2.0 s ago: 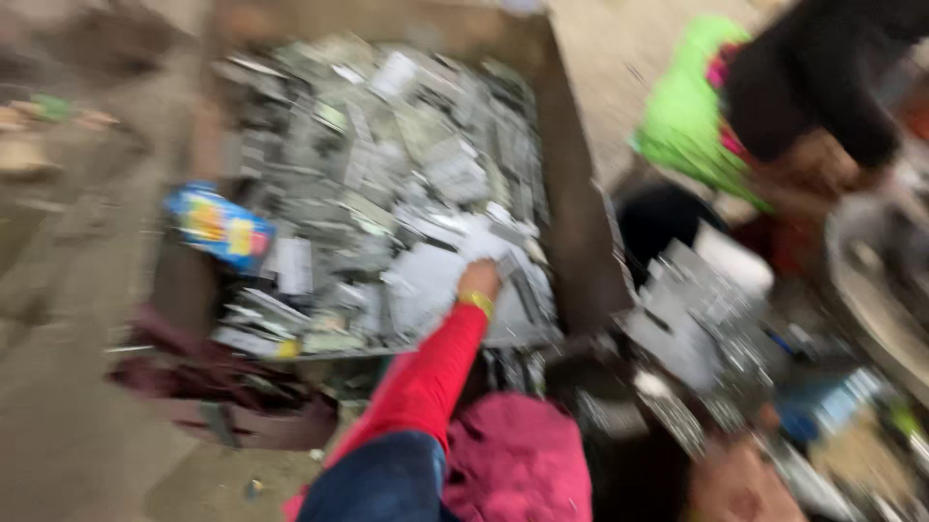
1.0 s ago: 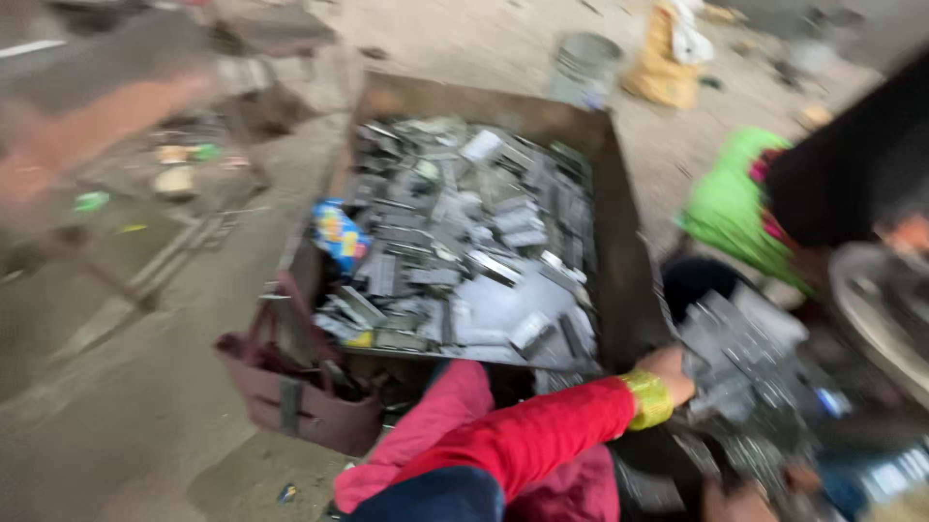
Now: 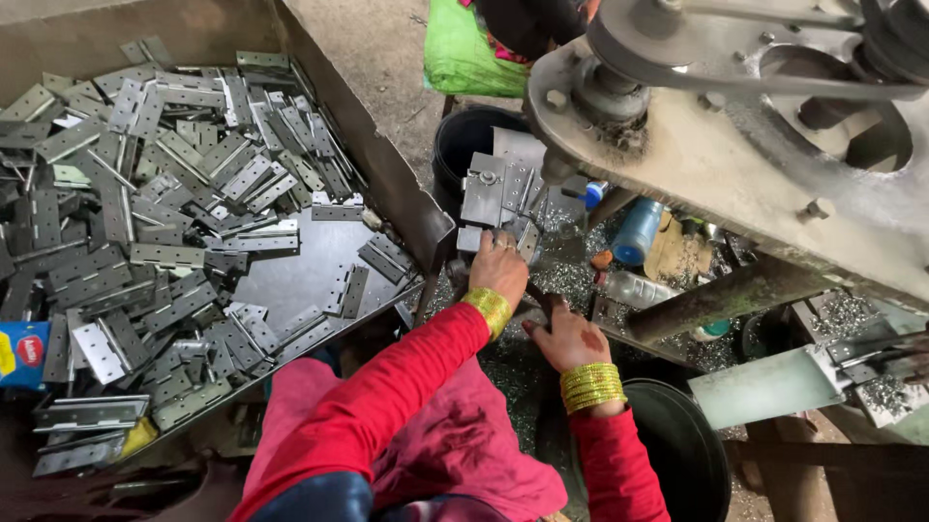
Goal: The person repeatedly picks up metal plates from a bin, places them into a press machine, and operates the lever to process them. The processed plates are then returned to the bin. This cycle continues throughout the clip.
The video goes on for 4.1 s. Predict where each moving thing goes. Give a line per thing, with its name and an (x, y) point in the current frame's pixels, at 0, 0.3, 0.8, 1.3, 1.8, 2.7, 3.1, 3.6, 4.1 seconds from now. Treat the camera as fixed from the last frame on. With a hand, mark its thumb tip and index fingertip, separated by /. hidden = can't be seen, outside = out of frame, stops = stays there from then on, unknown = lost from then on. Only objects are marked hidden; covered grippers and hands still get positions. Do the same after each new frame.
curved metal press lever: (537, 294) (539, 297) (543, 322) (541, 321) (540, 326) (538, 308) (536, 302) (535, 305) (530, 338)
steel hinge plates: (517, 235) (519, 218) (519, 222) (516, 200) (518, 192) (513, 199) (516, 233) (510, 242) (510, 222)
left hand: (515, 276)/(509, 271) (527, 257)/(516, 252) (518, 263)/(509, 264) (521, 245)/(513, 245) (522, 230)/(512, 228) (514, 242)/(507, 231) (518, 258)/(523, 242) (508, 266)/(502, 250) (515, 245)/(510, 232)
right hand: (527, 323)/(555, 304) (535, 327)/(561, 310) (545, 351)/(566, 348) (543, 354)/(561, 355) (537, 360)/(558, 363) (544, 344)/(565, 339) (539, 332)/(560, 328) (529, 337)/(558, 324) (526, 370)/(543, 366)

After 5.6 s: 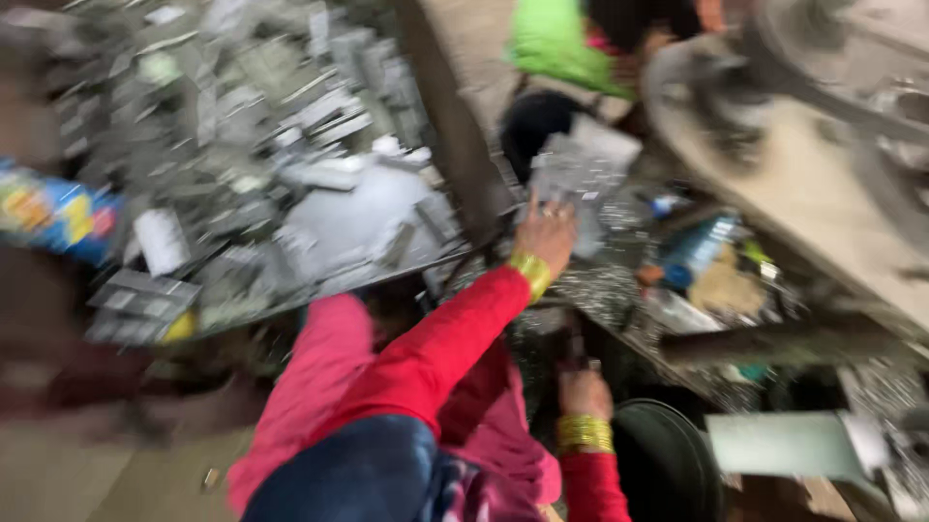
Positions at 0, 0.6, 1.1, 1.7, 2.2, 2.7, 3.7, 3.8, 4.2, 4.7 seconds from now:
curved metal press lever: (572, 331) (580, 280) (580, 294) (578, 303) (575, 327) (564, 332) (575, 299) (576, 299) (575, 300) (581, 310)
steel hinge plates: (569, 188) (608, 168) (608, 168) (608, 168) (608, 168) (608, 168) hidden hidden hidden hidden
steel hinge plates: (392, 242) (399, 237) (560, 247) (577, 221) (579, 205) (584, 189) (583, 182) (585, 174) (569, 235) (585, 223)
left hand: (565, 231)/(570, 209) (401, 246)/(385, 231) (549, 268)/(552, 261) (573, 253)/(561, 251) (574, 242)/(565, 238) (579, 225)/(573, 208) (561, 221)/(565, 202) (572, 207)/(574, 193) (549, 267)/(554, 245) (603, 240)/(595, 244)
right hand: (561, 369)/(582, 372) (599, 310)/(620, 320) (574, 326)/(598, 333) (565, 334)/(590, 329) (563, 354)/(582, 364) (553, 364)/(572, 372) (570, 337)/(592, 337) (574, 335)/(602, 323) (569, 335)/(592, 337) (573, 334)/(596, 332)

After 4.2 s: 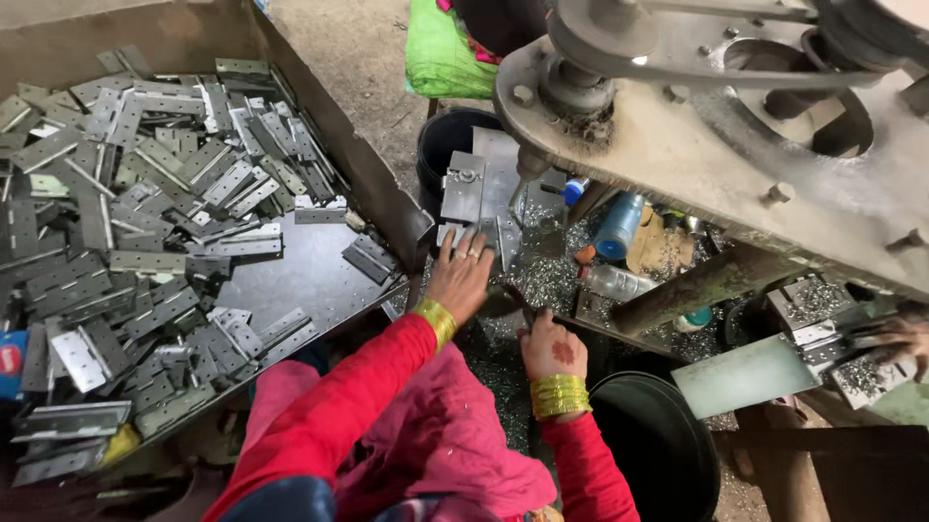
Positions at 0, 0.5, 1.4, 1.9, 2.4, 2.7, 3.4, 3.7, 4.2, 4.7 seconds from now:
curved metal press lever: (518, 299) (527, 307) (529, 318) (528, 324) (523, 332) (524, 328) (527, 330) (519, 298) (522, 287) (545, 288)
steel hinge plates: (491, 241) (502, 226) (496, 225) (495, 215) (491, 206) (492, 192) (485, 182) (484, 168) stops
steel hinge plates: (369, 260) (369, 260) (369, 260) (369, 260) (369, 260) (369, 260) (369, 260) (369, 260) (365, 282) (415, 321)
left hand: (485, 275)/(484, 253) (528, 236)/(523, 241) (503, 263)/(494, 261) (510, 248)/(500, 245) (504, 242)/(496, 240) (503, 231)/(495, 226) (504, 224)/(501, 202) (418, 291)/(414, 272) (361, 287)/(361, 278) (415, 337)/(405, 324)
right hand: (521, 333)/(544, 329) (525, 331)/(546, 324) (530, 351)/(548, 351) (527, 359)/(548, 361) (521, 362)/(536, 363) (522, 362)/(544, 363) (521, 365)/(540, 363) (532, 335)/(557, 334) (539, 314)/(562, 317) (425, 349)/(420, 342)

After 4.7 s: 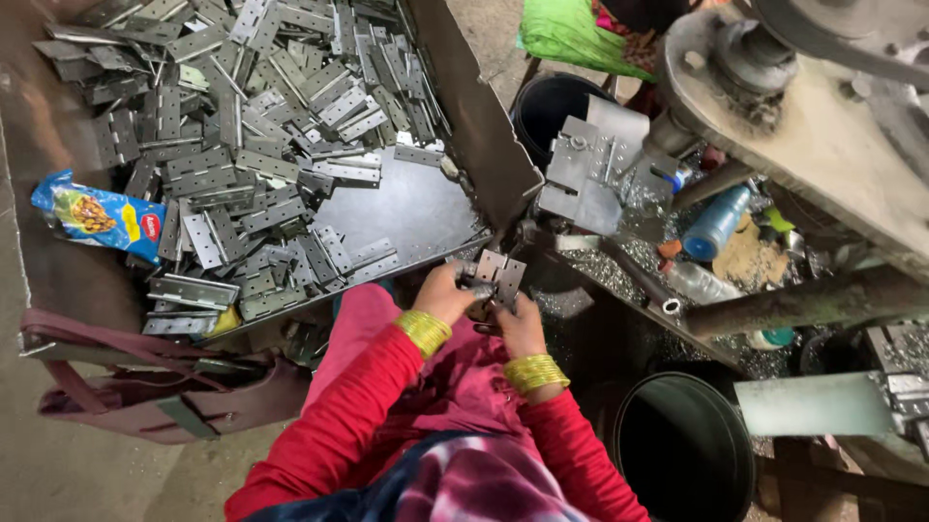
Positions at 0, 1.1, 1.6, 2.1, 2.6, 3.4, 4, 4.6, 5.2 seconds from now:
curved metal press lever: (633, 271) (598, 283) (597, 295) (587, 313) (580, 315) (583, 312) (593, 267) (592, 271) (598, 278)
steel hinge plates: (496, 276) (601, 195) (598, 188) (597, 186) (601, 170) (604, 156) (595, 148) (579, 221) (601, 201)
left hand: (491, 291)/(482, 277) (600, 229)/(587, 228) (595, 218)/(586, 211) (597, 213)/(587, 201) (597, 201)/(590, 183) (593, 188)/(589, 173) (576, 193)/(583, 174) (565, 238)/(573, 227) (596, 234)/(587, 232)
right hand: (494, 305)/(489, 298) (595, 315)/(614, 313) (595, 329)/(614, 338) (579, 340)/(596, 346) (574, 347)/(589, 347) (579, 342)/(594, 343) (612, 311)/(620, 296) (612, 308)/(621, 295) (609, 303)/(621, 297)

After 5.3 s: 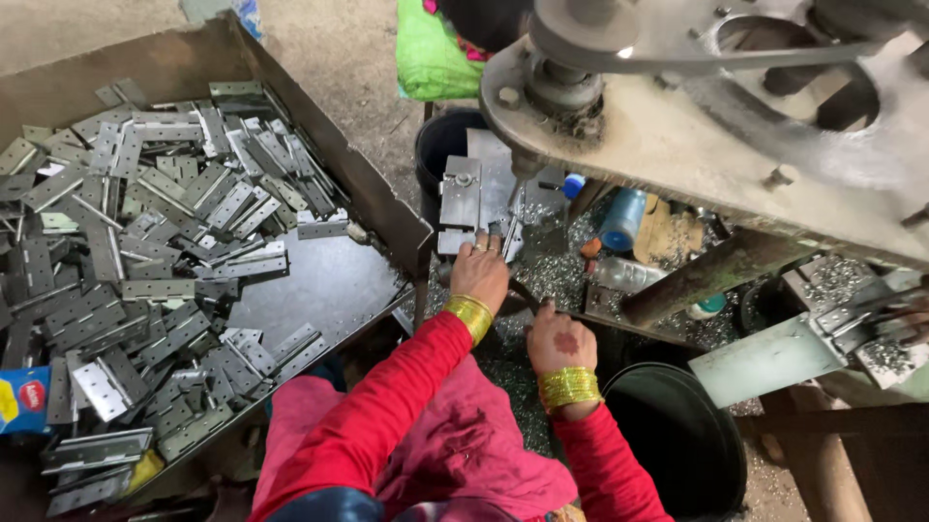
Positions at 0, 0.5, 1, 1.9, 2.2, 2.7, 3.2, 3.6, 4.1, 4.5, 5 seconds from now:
curved metal press lever: (525, 294) (531, 330) (531, 333) (533, 312) (531, 335) (531, 334) (528, 325) (530, 330) (533, 324) (530, 333) (525, 295)
steel hinge plates: (502, 238) (501, 223) (503, 226) (500, 224) (500, 223) (500, 224) (499, 219) (499, 211) (498, 194) (494, 184) (496, 162)
left hand: (504, 263)/(495, 261) (507, 255)/(497, 254) (506, 262)/(495, 260) (504, 250)/(493, 241) (502, 261)/(489, 260) (501, 259)/(490, 258) (501, 250)/(491, 246) (508, 242)/(499, 236) (500, 224)/(492, 220) (501, 211)/(494, 199) (451, 297)/(458, 276)
right hand: (538, 325)/(549, 318) (530, 361)/(551, 347) (532, 358)/(553, 350) (532, 340)/(554, 337) (535, 380)/(533, 368) (528, 356)/(543, 358) (531, 356)/(550, 352) (527, 363)/(546, 357) (537, 360)/(551, 352) (534, 373)/(548, 369) (547, 323)/(575, 325)

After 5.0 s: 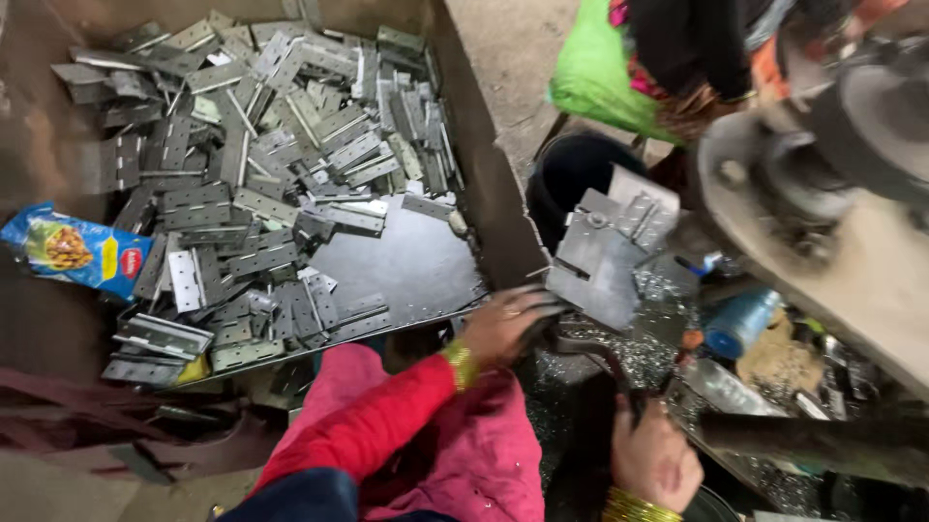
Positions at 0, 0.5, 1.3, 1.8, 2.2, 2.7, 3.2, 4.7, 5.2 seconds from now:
curved metal press lever: (607, 360) (631, 364) (623, 349) (609, 358) (611, 370) (581, 388) (586, 388) (608, 354) (607, 358)
steel hinge plates: (428, 206) (434, 232) (416, 276) (513, 292) (612, 285) (617, 261) (618, 248) (628, 216) (619, 226)
left hand: (530, 329)/(548, 312) (438, 255)/(434, 237) (399, 277)/(397, 275) (492, 286)/(505, 276) (604, 334)/(597, 315) (603, 290)/(594, 271) (616, 285)/(605, 254) (614, 250)/(620, 233) (602, 243)/(608, 215)
right hand: (620, 400)/(648, 415) (663, 391)/(682, 379) (645, 381)/(678, 389) (606, 392)/(633, 396) (595, 386)/(623, 379) (568, 421)/(586, 413) (573, 415)/(591, 421) (606, 391)/(630, 396) (609, 400)/(629, 407)

